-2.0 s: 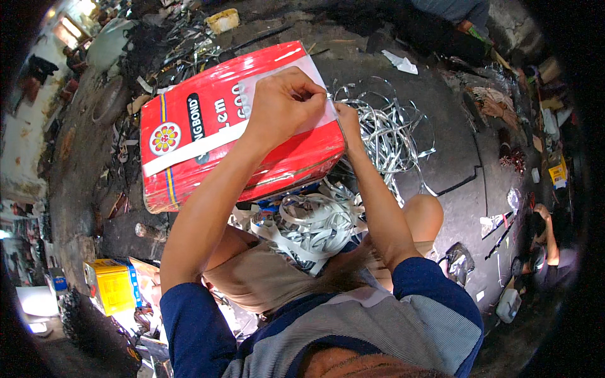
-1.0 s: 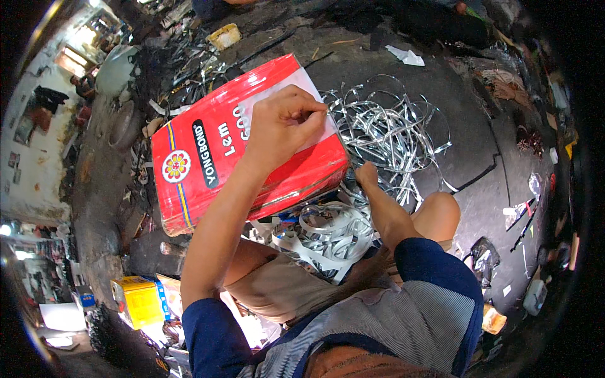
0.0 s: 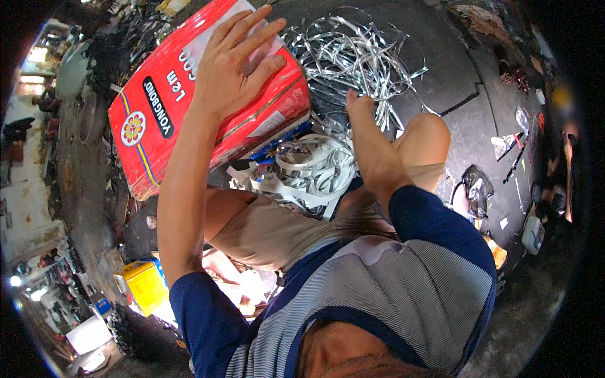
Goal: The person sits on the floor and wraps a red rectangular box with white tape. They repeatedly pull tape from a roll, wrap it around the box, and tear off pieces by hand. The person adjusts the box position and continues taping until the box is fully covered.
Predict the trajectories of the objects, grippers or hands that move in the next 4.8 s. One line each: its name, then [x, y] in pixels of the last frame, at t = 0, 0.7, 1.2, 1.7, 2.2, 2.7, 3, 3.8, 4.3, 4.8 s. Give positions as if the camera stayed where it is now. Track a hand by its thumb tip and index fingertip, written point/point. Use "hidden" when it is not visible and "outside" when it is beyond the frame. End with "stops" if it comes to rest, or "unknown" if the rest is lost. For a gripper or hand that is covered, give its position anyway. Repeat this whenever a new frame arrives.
white and silver strip: hidden hidden [305, 169] [244, 186] [282, 170] [197, 163] [159, 132] [155, 120] [152, 120] [159, 116]
left hand: [282, 61]/[279, 21] [320, 140]/[330, 105] [320, 176]/[302, 146] [156, 209]/[170, 201] [267, 219]/[244, 206] [121, 184]/[110, 180] [100, 185]/[103, 187] [250, 47]/[242, 38] [250, 54]/[245, 48] [250, 47]/[245, 44]
right hand: [361, 94]/[355, 92] [314, 174]/[314, 166] [321, 167]/[313, 154] [311, 178]/[308, 170] [334, 189]/[314, 146] [303, 155]/[298, 151] [267, 63]/[276, 68] [258, 39]/[257, 30] [264, 46]/[257, 39] [264, 37]/[265, 31]

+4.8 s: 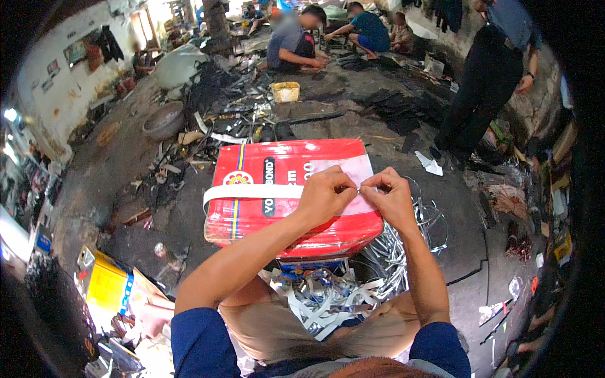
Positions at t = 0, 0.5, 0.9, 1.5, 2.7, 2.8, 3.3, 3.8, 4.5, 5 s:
white and silver strip: [260, 191] [264, 191] [268, 198] [278, 197] [357, 232] [356, 231] [363, 238] hidden hidden hidden
white and silver strip: hidden hidden hidden hidden hidden hidden hidden hidden [335, 303] [310, 257]
left hand: [353, 192]/[350, 188] [362, 187]/[359, 185] [371, 190]/[367, 189] [367, 189]/[367, 187] [359, 201]/[369, 195] [360, 201]/[371, 195] [356, 214]/[370, 199] [367, 232]/[384, 193] [335, 313]/[338, 300] [227, 264]/[233, 255]
right hand: [365, 191]/[367, 187] [367, 181]/[378, 188] [379, 184]/[382, 194] [372, 167]/[373, 168] [360, 255]/[366, 253] [364, 255]/[369, 253] [377, 257]/[382, 257] [370, 264]/[370, 265] [334, 322]/[338, 314] [377, 261]/[371, 248]

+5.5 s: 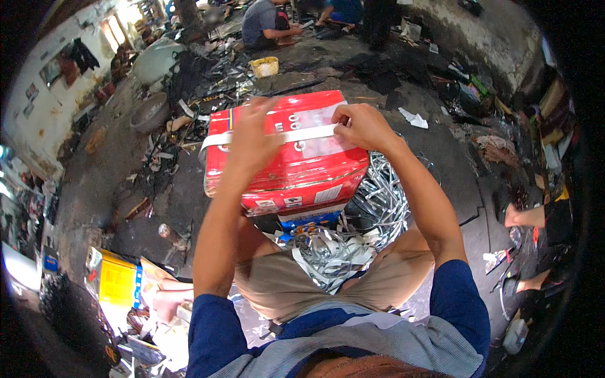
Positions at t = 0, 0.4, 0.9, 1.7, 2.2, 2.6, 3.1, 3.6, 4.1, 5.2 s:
white and silver strip: [284, 137] [258, 146] [254, 146] [258, 145] [257, 146] [267, 147] [266, 153] [346, 166] [349, 178] hidden
left hand: [277, 132]/[277, 104] [339, 133]/[336, 126] [339, 138]/[337, 131] [338, 132]/[336, 130] [348, 129]/[346, 128] [352, 128]/[350, 128] [348, 131]/[348, 130] [347, 131]/[350, 127] [347, 134]/[351, 130] [348, 168]/[350, 132]
right hand: [341, 130]/[340, 122] [348, 129]/[349, 123] [352, 136]/[351, 130] [347, 131]/[351, 118] [356, 121]/[361, 132] [365, 116]/[360, 131] [352, 140]/[350, 142] [352, 195]/[354, 198] [359, 204]/[363, 204] [375, 210]/[378, 211]

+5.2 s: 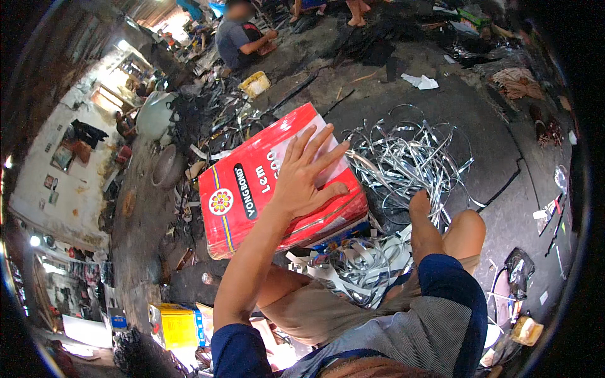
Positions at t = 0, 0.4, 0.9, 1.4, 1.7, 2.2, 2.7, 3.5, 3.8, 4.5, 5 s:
white and silver strip: hidden hidden hidden hidden hidden hidden [375, 267] [419, 276] [438, 282] [260, 190] [258, 192]
left hand: [354, 189]/[348, 142] [357, 182]/[354, 135] [357, 179]/[350, 129] [353, 273]/[352, 254] [324, 275]/[325, 270] [353, 282]/[353, 272] [380, 282]/[384, 268] [379, 291]/[383, 275] [371, 306]/[376, 264] [198, 226]/[197, 225] [335, 148]/[330, 137]
right hand: [421, 194]/[425, 194] [418, 188]/[417, 191] [367, 249]/[375, 247] [405, 215]/[412, 205] [403, 197]/[410, 195] [375, 261]/[379, 252] [396, 265]/[396, 250] [445, 304]/[463, 280] [481, 294]/[484, 265] [333, 152]/[337, 146] [343, 144]/[339, 130]

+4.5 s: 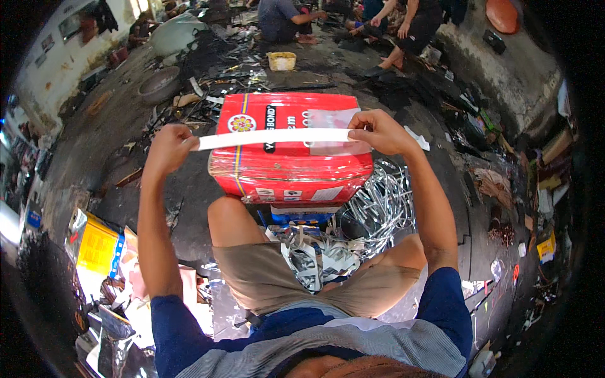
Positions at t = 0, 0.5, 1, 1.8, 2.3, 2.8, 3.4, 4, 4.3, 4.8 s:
white and silver strip: [279, 135] [262, 140] [264, 140] [269, 139] [268, 138] [272, 142] [273, 145] [352, 166] [348, 185] [349, 188]
left hand: [192, 141]/[189, 141] [347, 138]/[346, 129] [350, 144]/[348, 139] [349, 139]/[348, 138] [354, 137]/[351, 135] [360, 136]/[359, 136] [359, 138]/[359, 137] [358, 137]/[359, 136] [357, 141]/[361, 140] [353, 146]/[364, 141]
right hand: [350, 138]/[352, 136] [355, 137]/[357, 127] [362, 143]/[361, 136] [359, 139]/[363, 133] [362, 132]/[364, 140] [373, 133]/[369, 143] [360, 138]/[356, 140] [344, 207]/[346, 209] [349, 219]/[354, 221] [362, 220]/[363, 223]

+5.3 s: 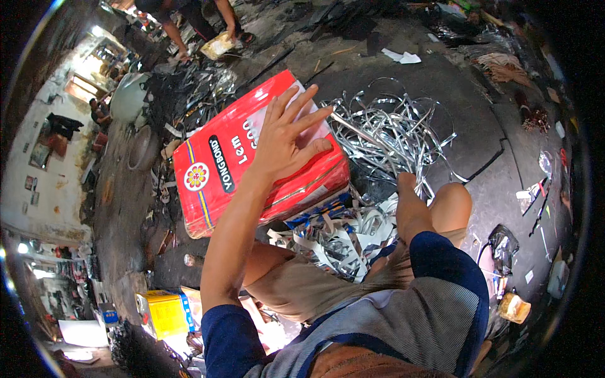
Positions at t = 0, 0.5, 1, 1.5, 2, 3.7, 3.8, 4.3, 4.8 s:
white and silver strip: hidden hidden [349, 226] [343, 209] [271, 222] [226, 177] [225, 176] [226, 174] [228, 179]
left hand: [329, 145]/[326, 110] [312, 149]/[309, 110] [357, 239]/[355, 220] [302, 242]/[301, 236] [218, 241]/[217, 233] [303, 131]/[298, 127] [302, 131]/[298, 127] [297, 124]/[293, 122] [309, 121]/[306, 121]
right hand: [398, 174]/[399, 178] [336, 239]/[339, 234] [345, 252]/[345, 249] [385, 199]/[385, 191] [324, 212]/[327, 211] [314, 121]/[313, 114] [314, 120]/[313, 113] [307, 114]/[308, 99] [316, 104]/[326, 119]

